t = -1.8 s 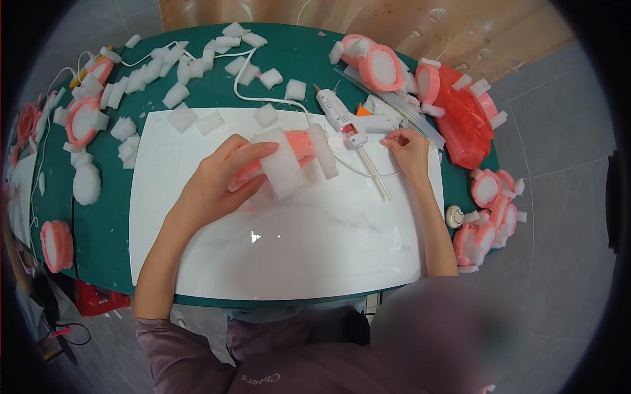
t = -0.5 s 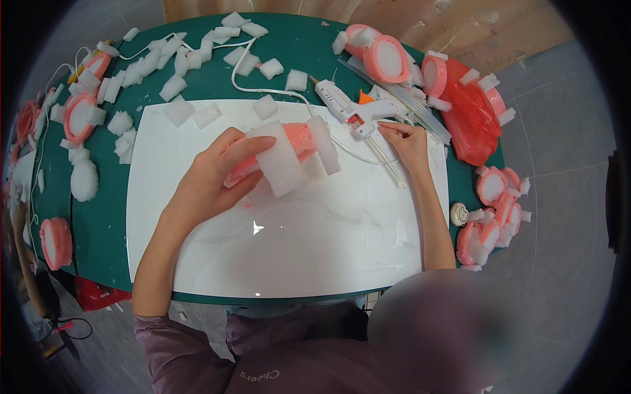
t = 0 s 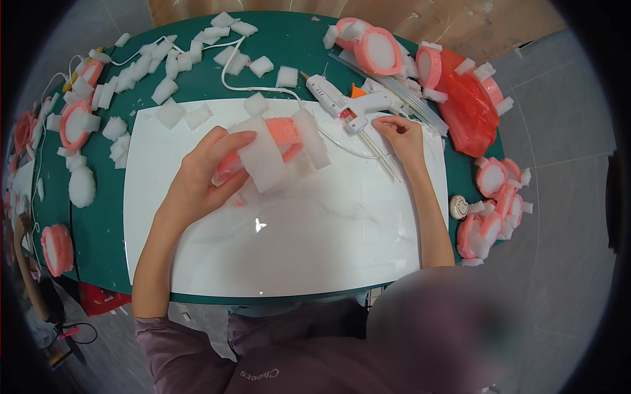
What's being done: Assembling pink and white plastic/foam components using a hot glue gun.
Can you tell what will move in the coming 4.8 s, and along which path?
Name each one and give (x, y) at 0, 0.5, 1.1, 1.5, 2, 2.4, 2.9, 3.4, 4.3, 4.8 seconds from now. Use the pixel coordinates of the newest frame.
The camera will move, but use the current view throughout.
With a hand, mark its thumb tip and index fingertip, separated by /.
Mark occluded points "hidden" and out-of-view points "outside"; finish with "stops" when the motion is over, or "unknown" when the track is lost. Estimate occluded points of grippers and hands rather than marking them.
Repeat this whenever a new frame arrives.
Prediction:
pink ring with white foam blocks: (266, 149) (254, 139) (239, 126) (242, 128) (244, 128) (245, 131) (248, 132) (245, 131) (251, 132) (251, 134)
left hand: (242, 175)/(252, 135) (237, 165)/(238, 120) (225, 152)/(208, 100) (226, 154)/(213, 102) (227, 155)/(215, 104) (229, 155)/(217, 105) (234, 156)/(228, 108) (234, 153)/(230, 104) (235, 157)/(230, 109) (233, 160)/(228, 110)
right hand: (377, 124)/(378, 122) (389, 134)/(387, 126) (382, 130)/(383, 127) (384, 128)/(383, 128) (384, 134)/(381, 123) (386, 131)/(384, 127) (396, 125)/(396, 120) (315, 162)/(306, 153) (328, 156)/(322, 153) (336, 163)/(331, 153)

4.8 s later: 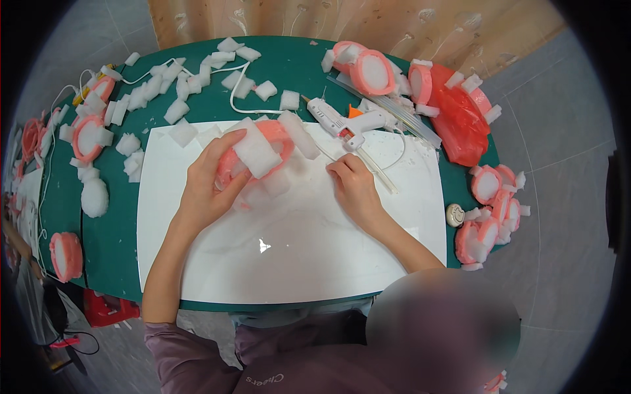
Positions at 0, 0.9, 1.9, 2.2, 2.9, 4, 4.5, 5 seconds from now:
left hand: (244, 176)/(240, 131) (248, 177)/(246, 134) (250, 175)/(252, 135) (251, 177)/(255, 136) (252, 176)/(256, 137) (251, 177)/(250, 138) (247, 178)/(247, 138) (240, 178)/(238, 139)
right hand: (338, 179)/(333, 170) (376, 136)/(376, 131) (344, 173)/(343, 167) (336, 169)/(332, 161) (342, 164)/(339, 159) (331, 168)/(331, 165) (337, 169)/(333, 164) (390, 156)/(388, 151)

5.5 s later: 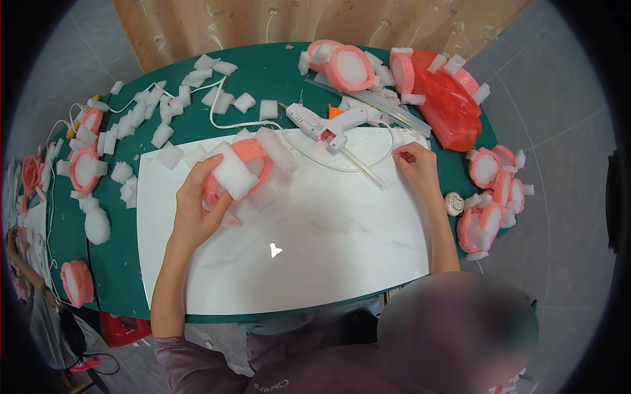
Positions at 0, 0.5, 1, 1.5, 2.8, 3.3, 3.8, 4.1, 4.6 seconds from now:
right hand: (396, 158)/(397, 152) (393, 159)/(395, 154) (394, 159)/(396, 153) (395, 157)/(396, 152) (375, 148)/(375, 145) (368, 142)/(370, 136) (369, 137)/(371, 134) (372, 138)/(373, 137) (399, 136)/(396, 130)

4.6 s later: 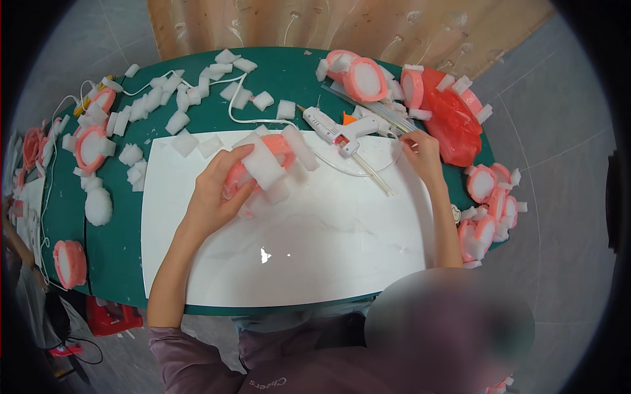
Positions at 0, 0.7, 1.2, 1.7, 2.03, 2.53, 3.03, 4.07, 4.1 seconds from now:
right hand: (404, 147)/(401, 141) (402, 165)/(402, 159) (400, 163)/(402, 162) (415, 158)/(414, 153) (400, 168)/(401, 161) (404, 164)/(403, 159) stops

